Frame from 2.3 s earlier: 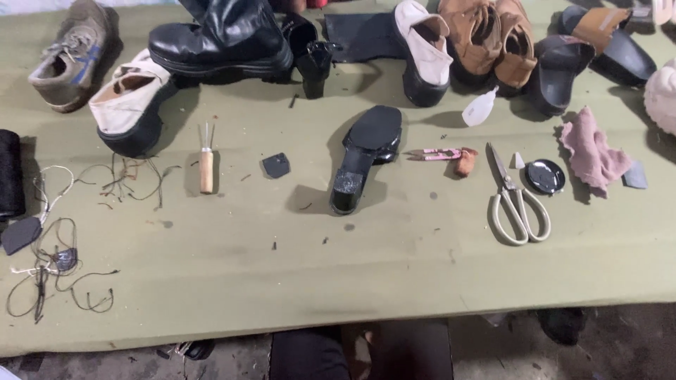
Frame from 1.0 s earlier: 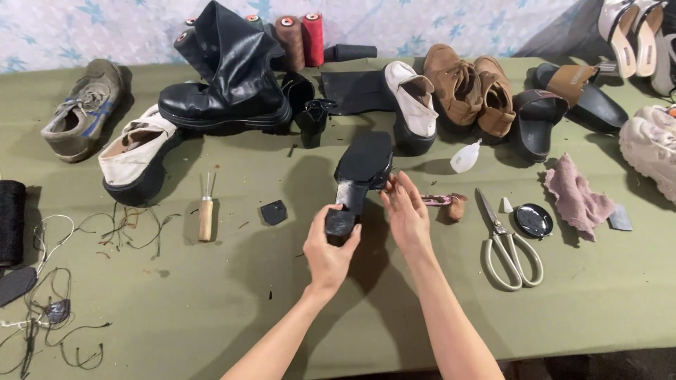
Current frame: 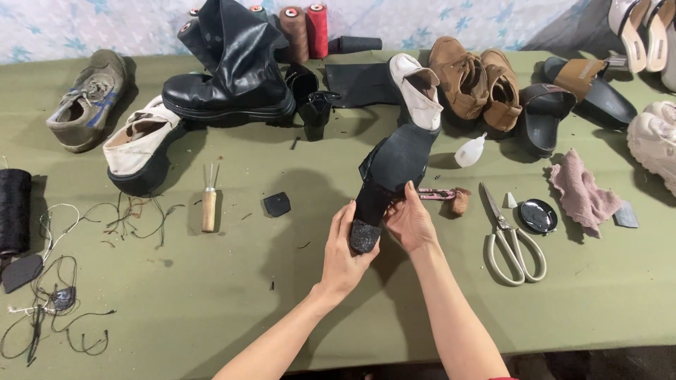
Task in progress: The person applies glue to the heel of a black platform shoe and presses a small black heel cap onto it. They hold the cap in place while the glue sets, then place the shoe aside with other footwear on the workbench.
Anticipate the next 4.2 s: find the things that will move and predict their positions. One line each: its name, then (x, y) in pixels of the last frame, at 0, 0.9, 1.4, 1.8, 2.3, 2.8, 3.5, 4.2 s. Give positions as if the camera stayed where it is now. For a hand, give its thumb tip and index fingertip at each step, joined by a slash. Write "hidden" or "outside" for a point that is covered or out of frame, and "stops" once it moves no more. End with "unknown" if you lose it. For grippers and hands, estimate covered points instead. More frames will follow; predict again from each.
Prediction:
black block-heeled mule shoe: (389, 183) (342, 211) (348, 213) (361, 208) (362, 196) (368, 202) (368, 204) (362, 203)
left hand: (379, 241)/(354, 202) (351, 196)/(341, 191) (345, 197)/(343, 194) (334, 201)/(340, 186) (353, 203)/(358, 209) (347, 212)/(361, 213) (344, 212)/(357, 203) (367, 214)/(361, 207)
right hand: (411, 183)/(400, 190) (356, 200)/(352, 192) (362, 196)/(356, 190) (385, 192)/(366, 186) (398, 187)/(385, 177) (404, 190)/(388, 186) (404, 199)/(392, 196) (387, 205)/(387, 183)

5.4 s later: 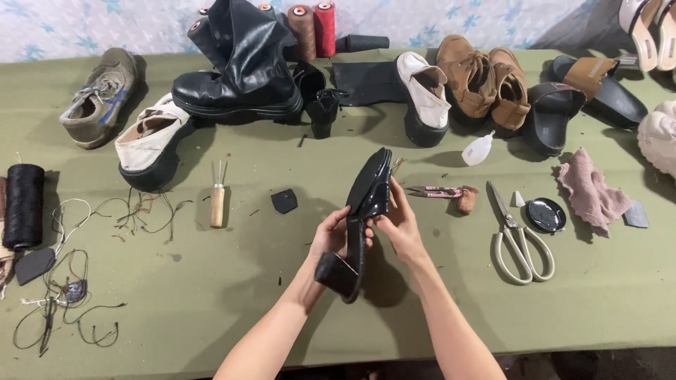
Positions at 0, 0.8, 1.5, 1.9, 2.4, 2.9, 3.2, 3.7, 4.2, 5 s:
black block-heeled mule shoe: (360, 218) (380, 226) (346, 186) (368, 186) (366, 189) stops
pink thread snips: (435, 191) (435, 191) (435, 191) (435, 191) (435, 191) (429, 191) (428, 191) (429, 197) (423, 198) (419, 204)
left hand: (350, 206)/(371, 219) (370, 222)/(385, 226) (340, 180)/(355, 182) (349, 191)/(365, 189) (354, 211)/(355, 197) (346, 211)/(349, 197) (345, 211)/(346, 197) (319, 201)/(320, 184) (292, 208)/(276, 194) (291, 199)/(287, 186)
right hand: (377, 218)/(388, 176) (384, 218)/(389, 207) (369, 202)/(365, 213) (382, 212)/(368, 212) (385, 211)/(373, 210) (427, 195)/(424, 185) (429, 199)/(433, 184) (433, 198)/(434, 196) (433, 201)/(433, 197) (453, 179)/(470, 169)

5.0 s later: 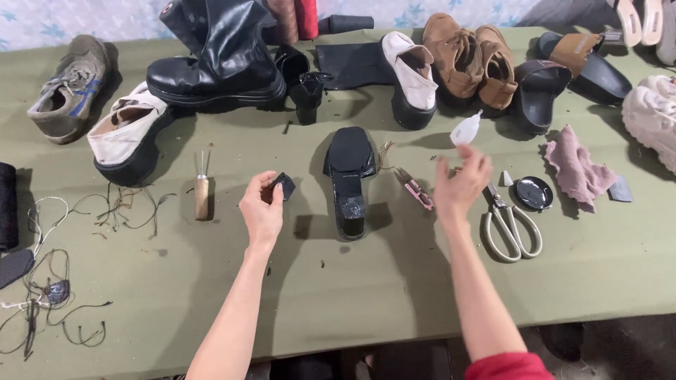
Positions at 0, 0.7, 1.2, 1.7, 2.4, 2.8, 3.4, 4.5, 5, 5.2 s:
black block-heeled mule shoe: (350, 177) (350, 177) (350, 177) (348, 175) (339, 155) (338, 148) stops
small white glue bottle: (465, 130) (452, 136) (397, 204) (398, 205) (398, 204) (396, 202) (394, 205) (385, 208) (379, 210) (378, 210)
left hand: (278, 189)/(273, 176) (275, 188)/(266, 175) (327, 222)/(325, 193) (358, 231)/(341, 205) (350, 224)/(338, 198) (348, 223)/(338, 197) (349, 221)/(338, 197) (346, 221)/(336, 196) stops
right hand: (441, 161)/(457, 150) (442, 145)/(458, 139) (396, 221)/(401, 198) (398, 218)/(402, 196) (397, 217)/(401, 194) (397, 216)/(399, 192) (396, 220)/(397, 197) (390, 220)/(388, 200) (384, 222)/(380, 201) (383, 223)/(379, 203)

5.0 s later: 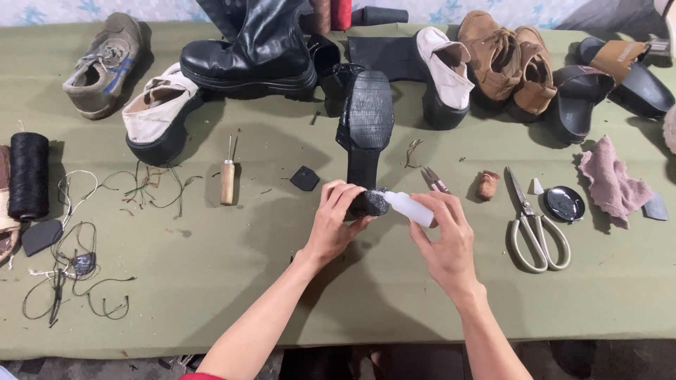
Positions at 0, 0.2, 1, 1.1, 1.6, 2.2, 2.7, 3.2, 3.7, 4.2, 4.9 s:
black block-heeled mule shoe: (367, 139) (367, 139) (363, 136) (362, 136) (356, 134) (353, 133) (351, 131) (352, 132) (352, 132) (354, 133) (361, 135)
small white glue bottle: (409, 207) (408, 208) (420, 206) (425, 207) (422, 213) (422, 217) (418, 217) (411, 219) (409, 219) (423, 212) (423, 208)
right hand: (413, 220)/(412, 198) (412, 220)/(410, 200) (424, 219)/(427, 197) (425, 219)/(429, 197) (425, 225)/(429, 203) (423, 229)/(427, 209) (423, 229)/(425, 209) (417, 231)/(415, 211) (414, 231)/(413, 211) (425, 225)/(430, 205) (426, 221)/(430, 200)

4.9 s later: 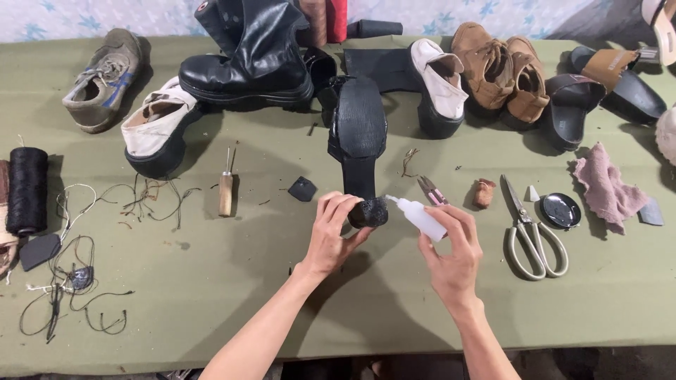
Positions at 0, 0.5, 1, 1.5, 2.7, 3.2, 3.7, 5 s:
black block-heeled mule shoe: (358, 146) (358, 145) (360, 145) (362, 149) (369, 180) stops
small black heel cap: (302, 189) (302, 189) (302, 189) (302, 189) (302, 189) (301, 188) (302, 178) (353, 204)
small white glue bottle: (420, 217) (418, 220) (419, 220) (435, 210) (478, 144) stops
left hand: (372, 223)/(361, 200) (371, 222)/(361, 199) (372, 224)/(363, 200) (374, 227)/(363, 202) (376, 246)/(362, 213) (306, 197)/(290, 178) (313, 191)/(294, 172) (364, 222)/(329, 199)
right hand: (425, 230)/(427, 209) (427, 231)/(428, 210) (427, 232)/(426, 211) (428, 223)/(445, 204) (466, 176)/(495, 156) (423, 207)/(417, 194) (426, 206)/(417, 200) (370, 219)/(370, 216)

